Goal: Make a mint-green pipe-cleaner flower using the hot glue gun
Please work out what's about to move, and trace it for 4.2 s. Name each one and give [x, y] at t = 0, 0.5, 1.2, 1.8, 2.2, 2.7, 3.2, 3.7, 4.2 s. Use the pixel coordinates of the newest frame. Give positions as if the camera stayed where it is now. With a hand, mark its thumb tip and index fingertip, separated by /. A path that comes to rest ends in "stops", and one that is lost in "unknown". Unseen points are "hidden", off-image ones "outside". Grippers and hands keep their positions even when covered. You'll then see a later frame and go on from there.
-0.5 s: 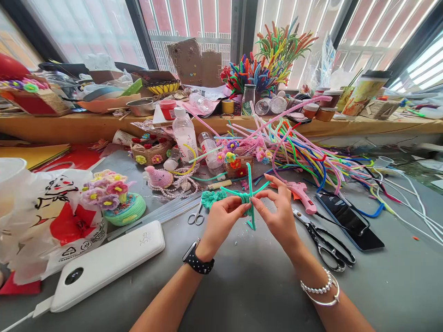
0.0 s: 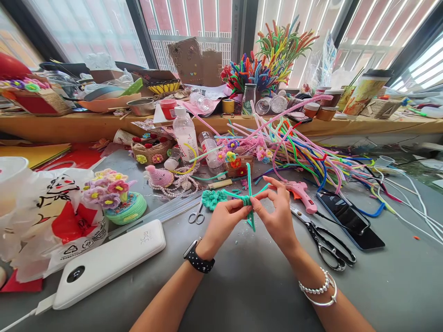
mint-green twisted pipe-cleaner piece: [246, 199] [246, 201] [252, 209] [249, 206] [232, 188] [233, 190] [235, 190] [240, 193] [243, 198]
short mint-green pipe cleaner: [251, 197] [251, 200] [255, 210] [252, 208] [235, 192] [237, 192] [238, 192] [243, 195] [244, 199]
left hand: [255, 206]/[242, 220] [254, 209]/[245, 221] [257, 216]/[256, 228] [255, 213]/[256, 223] [240, 194]/[242, 200] [235, 195]/[237, 196] [242, 196]/[244, 203] [247, 200]/[250, 205] [241, 203]/[244, 204]
right hand: [254, 199]/[254, 200] [262, 202]/[247, 187] [261, 203]/[254, 199] [252, 205]/[250, 210] [247, 207]/[244, 213] [250, 211]/[245, 216] [252, 207]/[245, 201] [253, 206]/[245, 204] [250, 208]/[243, 208]

